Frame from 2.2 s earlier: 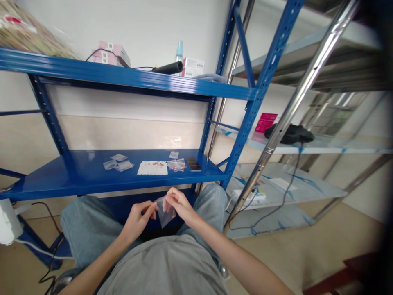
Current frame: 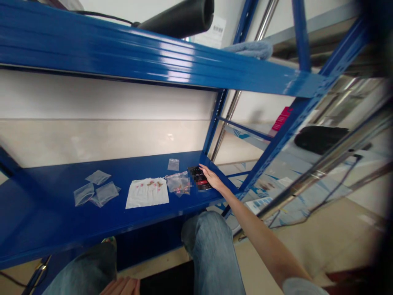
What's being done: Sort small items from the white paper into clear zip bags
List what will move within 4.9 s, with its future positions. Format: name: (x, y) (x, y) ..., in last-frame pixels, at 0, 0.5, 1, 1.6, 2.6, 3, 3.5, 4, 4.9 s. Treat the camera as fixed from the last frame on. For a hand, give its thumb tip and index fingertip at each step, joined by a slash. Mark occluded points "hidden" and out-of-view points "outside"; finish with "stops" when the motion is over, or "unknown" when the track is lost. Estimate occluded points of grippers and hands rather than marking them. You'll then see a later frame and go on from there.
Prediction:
small clear zip bag: (107, 192) (107, 192) (107, 192) (151, 244) hidden hidden hidden hidden (138, 260)
right hand: (204, 170)/(200, 165) (200, 162)/(198, 158) (113, 194)/(111, 196) (156, 274)/(158, 251) outside outside outside outside (159, 187)/(158, 189)

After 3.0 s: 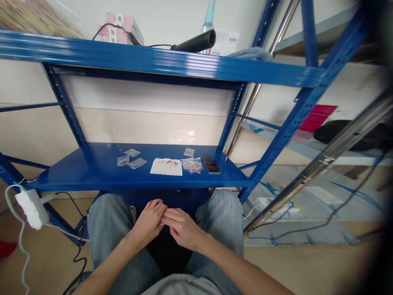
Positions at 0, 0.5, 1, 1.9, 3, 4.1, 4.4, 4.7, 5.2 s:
left hand: (161, 218)/(168, 213) (167, 232)/(174, 228) (165, 228)/(171, 225) (163, 207)/(163, 208) (169, 206)/(167, 205) (165, 194)/(166, 193) (163, 191)/(161, 189) (162, 191)/(159, 190) (164, 196)/(161, 195)
right hand: (170, 226)/(157, 223) (166, 242)/(161, 236) (166, 240)/(163, 236) (176, 164)/(176, 165) (166, 195)/(165, 195) (176, 161)/(177, 162) (175, 162)/(176, 164) (172, 162)/(174, 164) (152, 191)/(153, 192)

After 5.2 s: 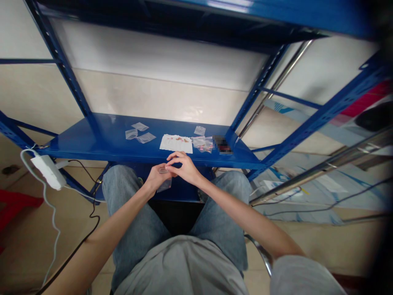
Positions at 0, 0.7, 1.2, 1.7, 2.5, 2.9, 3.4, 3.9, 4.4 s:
small clear zip bag: (164, 180) (166, 179) (165, 178) (177, 186) (182, 189) (180, 189) (192, 185) (194, 186) (193, 193)
tiny reddish item: hidden hidden (188, 138) (189, 183) (187, 184) hidden hidden hidden hidden
left hand: (178, 172)/(174, 171) (177, 168)/(174, 169) (176, 168)/(173, 169) (184, 190)/(183, 185) (193, 194)/(189, 191) (191, 194)/(189, 190) (193, 198)/(193, 192) (190, 186)/(191, 190) (185, 179)/(184, 185)

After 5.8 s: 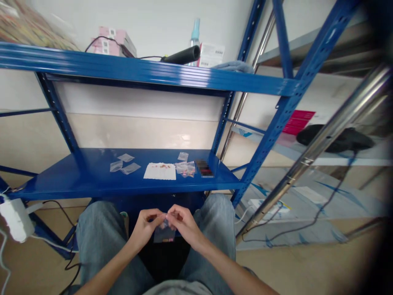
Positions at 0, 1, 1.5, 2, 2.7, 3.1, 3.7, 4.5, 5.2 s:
small clear zip bag: (165, 229) (183, 163) (180, 162) stops
small clear zip bag: (130, 168) (130, 168) (128, 167) (129, 166) (163, 211) (161, 212) (156, 215) (151, 219) (142, 204)
left hand: (167, 214)/(166, 223) (156, 205)/(157, 214) (147, 209)/(146, 218) (146, 202)/(146, 209) (165, 224)/(165, 198) (158, 216)/(164, 202) (158, 219)/(164, 210) (165, 238)/(172, 231) (147, 202)/(150, 201)
right hand: (167, 215)/(168, 219) (185, 153)/(185, 153) (133, 167)/(135, 166) (137, 168)/(134, 169) (167, 210)/(167, 210) (165, 217)/(159, 215) (165, 225)/(152, 222) (160, 244)/(155, 240) (168, 185)/(161, 185)

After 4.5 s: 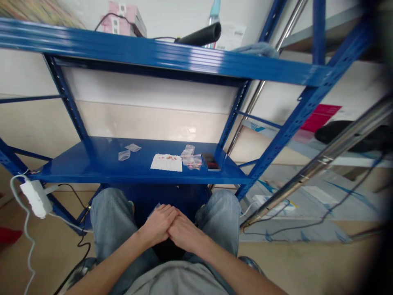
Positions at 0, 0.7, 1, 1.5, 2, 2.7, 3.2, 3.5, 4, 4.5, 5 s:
small clear zip bag: (158, 206) (147, 192) (145, 190) (140, 189) (143, 192) (144, 192) (144, 194) (147, 197) (147, 200) (149, 194) (148, 195)
left hand: (171, 224)/(178, 219) (155, 190)/(157, 190) (161, 191)/(158, 191) (157, 189)/(156, 186) (161, 193)/(160, 191) (161, 187)/(161, 188) (161, 189)/(160, 189) (165, 193)/(164, 193) (165, 194)/(166, 193) (161, 184)/(163, 188) (165, 190)/(161, 191)
right hand: (166, 230)/(162, 226) (175, 177)/(169, 175) (175, 157)/(174, 158) (173, 158)/(173, 158) (149, 188)/(151, 189) (175, 156)/(174, 156) (168, 154)/(169, 155) (154, 185)/(155, 186) (155, 185)/(156, 189) (181, 153)/(180, 154) (177, 158)/(176, 158)

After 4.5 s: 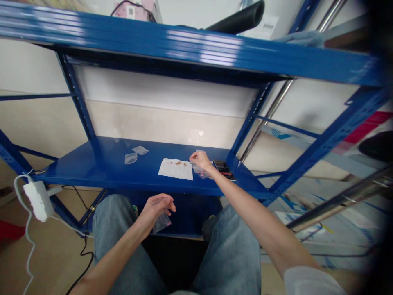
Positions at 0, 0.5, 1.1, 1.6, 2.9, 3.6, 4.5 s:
small clear zip bag: (160, 218) (161, 218) (170, 220) (173, 226) (181, 230) (184, 224) (184, 245)
tiny reddish item: hidden (185, 164) (182, 200) (183, 219) hidden hidden hidden
left hand: (171, 199)/(173, 202) (175, 206)/(170, 206) (183, 227)/(182, 223) (187, 235)/(185, 229) (180, 214)/(182, 221) (180, 214)/(182, 217) (187, 224)/(186, 231)
right hand: (191, 160)/(190, 160) (186, 165)/(185, 164) (183, 204)/(184, 205) (186, 221)/(184, 222) (191, 217)/(193, 207) (192, 214)/(191, 222) (183, 225)/(188, 230)

